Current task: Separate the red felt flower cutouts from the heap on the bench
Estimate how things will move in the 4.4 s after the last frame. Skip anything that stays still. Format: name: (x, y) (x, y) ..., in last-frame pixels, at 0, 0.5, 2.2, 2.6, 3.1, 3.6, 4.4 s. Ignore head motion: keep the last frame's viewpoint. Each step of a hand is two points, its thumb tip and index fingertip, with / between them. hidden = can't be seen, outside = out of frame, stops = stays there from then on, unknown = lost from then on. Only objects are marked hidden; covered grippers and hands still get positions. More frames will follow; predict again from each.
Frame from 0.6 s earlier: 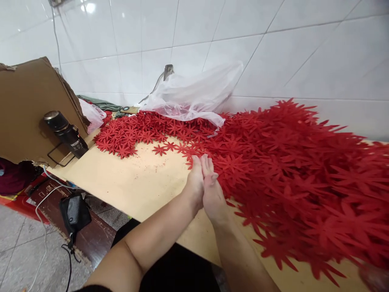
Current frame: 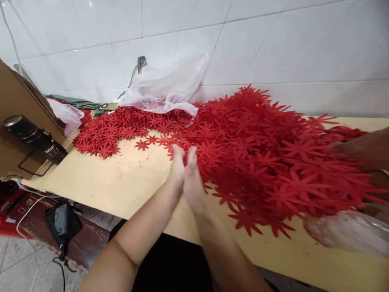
stack of red felt flower cutouts: (185, 159) hidden (193, 174) (193, 174) (184, 169) (191, 163) (177, 152)
left hand: (179, 150)/(193, 142) (183, 150)/(194, 142) (186, 166)/(193, 165) (186, 167)/(194, 165) (171, 161)/(186, 163) (188, 165)/(192, 160) (177, 149)/(172, 153)
right hand: (193, 156)/(192, 143) (201, 151)/(185, 145) (323, 216)/(347, 230) (335, 197)/(329, 203) (169, 202)/(170, 181) (187, 164)/(187, 158) (196, 148)/(202, 154)

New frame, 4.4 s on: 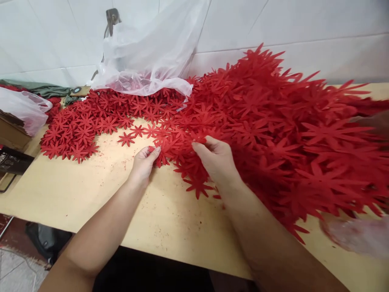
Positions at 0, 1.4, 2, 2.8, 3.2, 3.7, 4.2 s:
stack of red felt flower cutouts: (164, 151) (168, 155) (173, 154) (175, 159) (179, 159) (171, 155) (167, 156)
left hand: (164, 147)/(159, 151) (169, 151)/(163, 151) (170, 152)/(168, 153) (176, 154)/(174, 157) (182, 162)/(176, 160) (171, 154)/(164, 159) (171, 153)/(164, 154)
right hand: (188, 143)/(195, 150) (203, 138)/(207, 136) (186, 146)/(190, 155) (177, 156)/(179, 156) (190, 147)/(191, 148) (183, 148)/(194, 161) (172, 159)/(178, 158)

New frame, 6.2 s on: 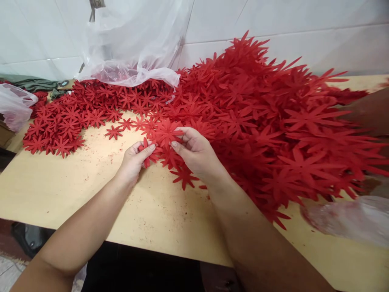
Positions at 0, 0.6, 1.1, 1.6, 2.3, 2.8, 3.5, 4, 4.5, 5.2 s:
stack of red felt flower cutouts: (154, 146) (157, 146) (156, 145) (165, 143) (158, 144) (156, 139) (149, 136) (150, 137) (154, 138) (158, 141)
left hand: (159, 144)/(154, 146) (163, 148)/(159, 144) (160, 147)/(155, 139) (167, 154)/(159, 139) (156, 145)/(154, 147) (152, 143)/(149, 145) (145, 139)/(143, 139) (145, 139)/(145, 137) (153, 143)/(156, 141) (148, 141)/(148, 140)
right hand: (169, 142)/(172, 134) (169, 140)/(178, 141) (185, 130)/(204, 110) (167, 142)/(172, 145) (156, 149)/(160, 149) (166, 137)/(175, 149) (165, 144)/(174, 149) (179, 133)/(186, 120) (161, 145)/(170, 147) (165, 147)/(168, 136)

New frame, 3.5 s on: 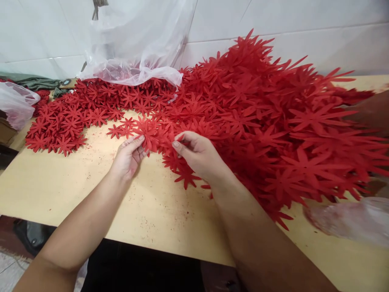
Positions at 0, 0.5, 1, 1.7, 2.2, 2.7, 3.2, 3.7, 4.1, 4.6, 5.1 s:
stack of red felt flower cutouts: (151, 135) (152, 136) (156, 137) (160, 140) (165, 144) (163, 142) (163, 143) (161, 141) (162, 140) (163, 138) hidden
left hand: (147, 138)/(145, 138) (147, 138)/(147, 136) (155, 142)/(158, 140) (150, 140)/(149, 139) (163, 148)/(160, 148) (160, 144)/(158, 148) (164, 145)/(157, 154) (155, 140)/(154, 137) outside/(367, 208) outside (236, 118)/(234, 105)
right hand: (167, 143)/(176, 148) (181, 132)/(188, 119) (163, 144)/(172, 147) (167, 146)/(170, 135) (171, 138)/(175, 144) (182, 137)/(173, 134) (160, 146)/(168, 146) (165, 140)/(168, 147) unknown

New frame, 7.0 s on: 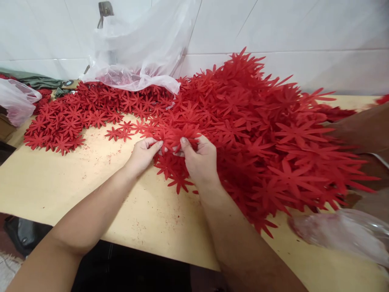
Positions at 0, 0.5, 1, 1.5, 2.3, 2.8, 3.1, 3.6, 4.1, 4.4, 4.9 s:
stack of red felt flower cutouts: (179, 137) (169, 141) (185, 136) (184, 136) (177, 139) (174, 139) (192, 135) (186, 136) (183, 136) (180, 135) (171, 142)
left hand: (168, 141)/(164, 149) (165, 137)/(159, 147) (163, 137)/(156, 149) (165, 135)/(158, 149) (160, 141)/(163, 136) (164, 138)/(161, 144) (151, 133)/(149, 135) (158, 136)/(153, 144) (164, 136)/(156, 145) (163, 138)/(158, 131) (174, 141)/(166, 145)
right hand: (179, 136)/(181, 137) (165, 145)/(169, 145) (185, 134)/(188, 134) (182, 136)/(185, 134) (177, 137)/(178, 137) (173, 141)/(175, 139) (184, 135)/(188, 134) (181, 138)/(183, 133) (185, 136)/(188, 135) (184, 134)/(188, 141) (170, 141)/(174, 154)

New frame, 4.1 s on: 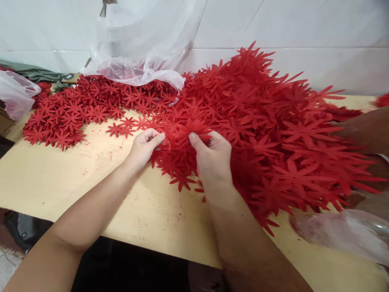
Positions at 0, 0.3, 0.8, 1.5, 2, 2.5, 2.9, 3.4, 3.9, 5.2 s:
stack of red felt flower cutouts: (187, 132) (184, 132) (175, 139) (168, 136) (172, 132) (176, 131) (181, 130) (187, 130) (181, 136) (155, 139)
left hand: (167, 133)/(159, 141) (166, 135)/(161, 128) (178, 137)/(169, 142) (158, 127)/(152, 130) (166, 131)/(160, 139) (168, 135)/(162, 142) (169, 133)/(164, 141) (161, 132)/(157, 121) (163, 134)/(166, 129) (143, 123)/(150, 133)
right hand: (189, 132)/(192, 132) (189, 130)/(192, 138) (174, 138)/(177, 151) (172, 141)/(181, 140) (179, 135)/(185, 138) (187, 130)/(188, 142) (186, 132)/(192, 133) (190, 131)/(194, 143) (191, 132)/(194, 144) (178, 139)/(178, 128)

